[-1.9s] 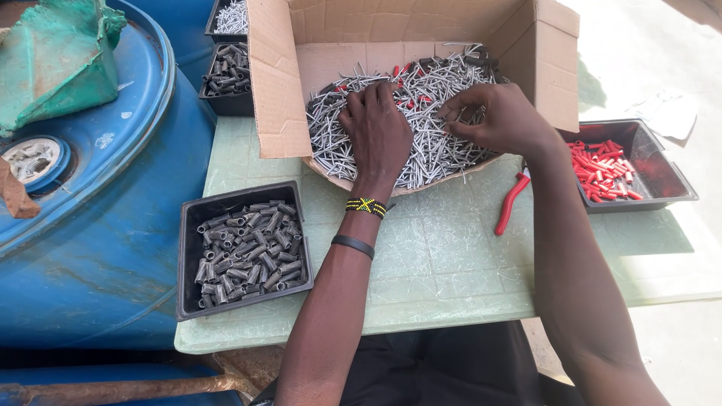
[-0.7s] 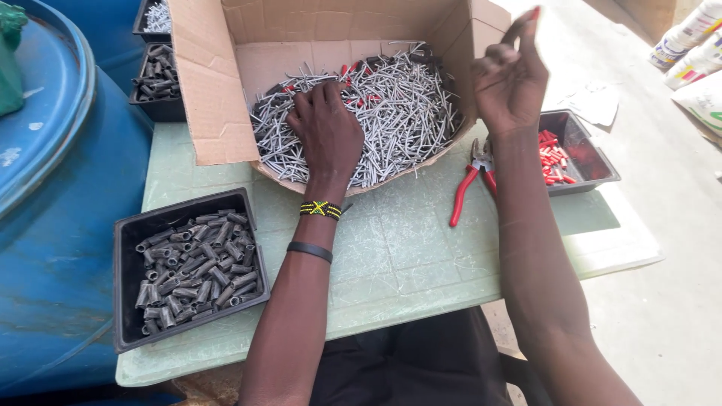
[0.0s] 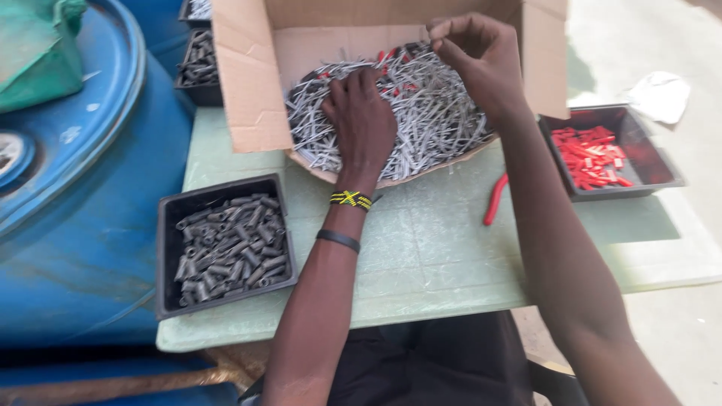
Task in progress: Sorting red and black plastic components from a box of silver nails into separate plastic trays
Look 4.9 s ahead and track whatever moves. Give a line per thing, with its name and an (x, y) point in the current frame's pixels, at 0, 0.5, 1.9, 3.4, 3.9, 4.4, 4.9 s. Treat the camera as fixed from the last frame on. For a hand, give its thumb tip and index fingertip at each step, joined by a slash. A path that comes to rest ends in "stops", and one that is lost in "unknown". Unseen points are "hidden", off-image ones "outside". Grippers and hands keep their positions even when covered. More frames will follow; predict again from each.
left hand: (374, 102)/(382, 76) (371, 95)/(368, 70) (352, 104)/(361, 82) (353, 106)/(366, 94) stops
right hand: (429, 42)/(434, 38) (379, 84)/(372, 69) (395, 156)/(366, 104) (395, 129)/(386, 120) (403, 112)/(396, 118) (386, 146)/(386, 127) (386, 139)/(389, 118)

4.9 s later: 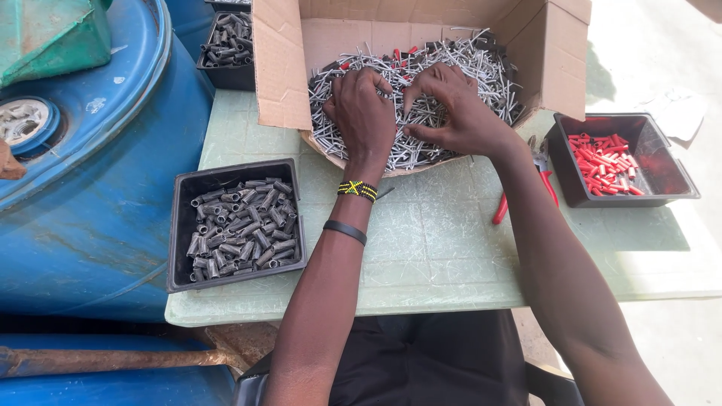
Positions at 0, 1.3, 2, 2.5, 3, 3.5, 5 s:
small red plastic sleeve: hidden (440, 96) (487, 105) hidden hidden hidden hidden
left hand: (372, 97)/(387, 90) (379, 108)/(395, 99) (388, 112)/(402, 110) (392, 101)/(393, 101) (393, 104)/(393, 102) (389, 87)/(391, 76) (386, 97)/(393, 80)
right hand: (404, 131)/(408, 110) (434, 103)/(439, 93) (480, 100)/(488, 95) (640, 113)/(645, 71) (421, 93)/(408, 76) (417, 87)/(400, 75) (415, 97)/(397, 86)

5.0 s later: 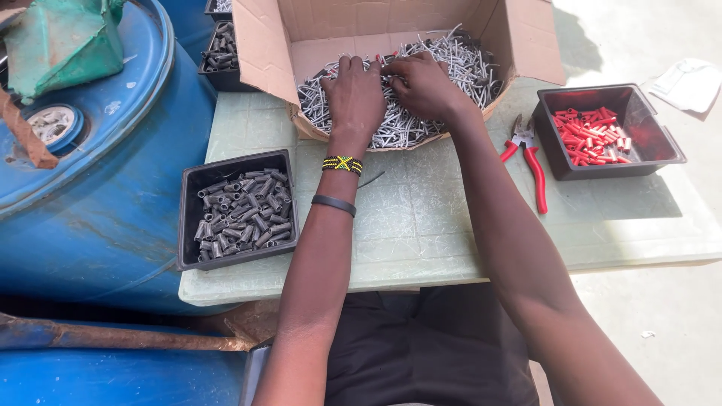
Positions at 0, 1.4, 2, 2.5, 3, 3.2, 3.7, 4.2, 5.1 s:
left hand: (369, 81)/(376, 65) (367, 103)/(380, 75) (367, 110)/(383, 81) (367, 110)/(383, 79) (364, 101)/(374, 65) (370, 104)/(372, 78) (370, 110)/(377, 92) (372, 109)/(377, 94) (366, 108)/(371, 94)
right hand: (394, 78)/(379, 70) (390, 88)/(388, 86) (399, 95)/(400, 101) (399, 93)/(390, 89) (399, 89)/(398, 96) (397, 96)/(384, 90) (400, 101)/(386, 86) (399, 102)/(383, 92) (392, 96)/(390, 86)

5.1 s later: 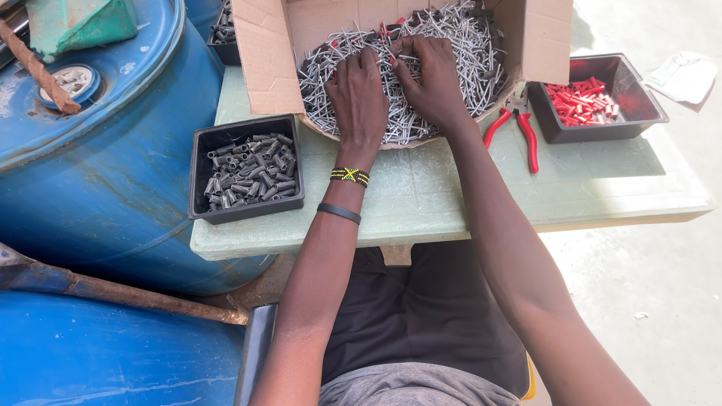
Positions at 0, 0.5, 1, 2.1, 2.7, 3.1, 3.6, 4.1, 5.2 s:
small red plastic sleeve: hidden hidden hidden (401, 66) (401, 66) (401, 66) (401, 66) (397, 68) (431, 10)
right hand: (396, 62)/(394, 52) (399, 66)/(390, 56) (402, 67)/(390, 56) (410, 66)/(393, 58) (414, 60)/(394, 56) (433, 40)/(415, 32) (422, 64)/(400, 59) (407, 67)/(408, 59) (440, 11)/(438, 5)

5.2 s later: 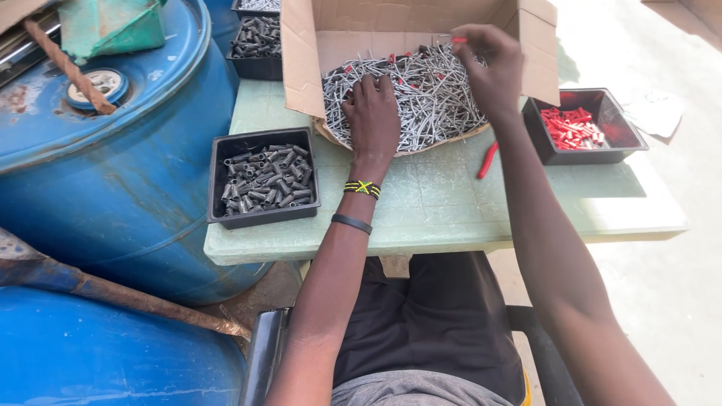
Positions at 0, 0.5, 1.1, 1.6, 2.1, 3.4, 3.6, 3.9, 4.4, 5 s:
left hand: (379, 98)/(386, 87) (377, 99)/(384, 87) (378, 83)/(380, 74) (398, 75)/(398, 78) (395, 74)/(396, 78) (393, 79)/(395, 75) (393, 80)/(395, 74) (393, 81)/(394, 74) (390, 77)/(390, 70) (392, 75)/(390, 67)
right hand: (453, 41)/(452, 36) (603, 60)/(589, 49) (404, 75)/(408, 78) (410, 81)/(406, 81) (411, 80)/(411, 83) (416, 51)/(420, 55) (417, 51)/(420, 54) (420, 45)/(420, 39) (574, 38)/(562, 30) (401, 74)/(395, 72)

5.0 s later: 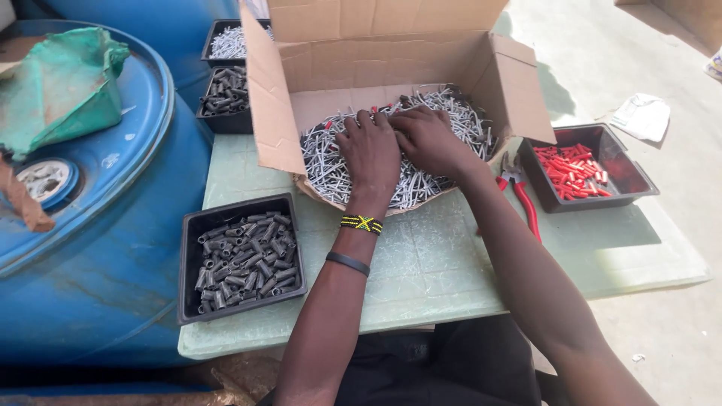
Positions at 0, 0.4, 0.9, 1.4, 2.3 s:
left hand: (381, 131)/(377, 121) (385, 132)/(377, 124) (384, 131)/(378, 127) (394, 127)/(388, 127) (410, 98)/(401, 103)
right hand: (390, 133)/(384, 128) (391, 137)/(390, 130) (393, 137)/(392, 131) (406, 124)/(401, 124) (416, 136)/(409, 131)

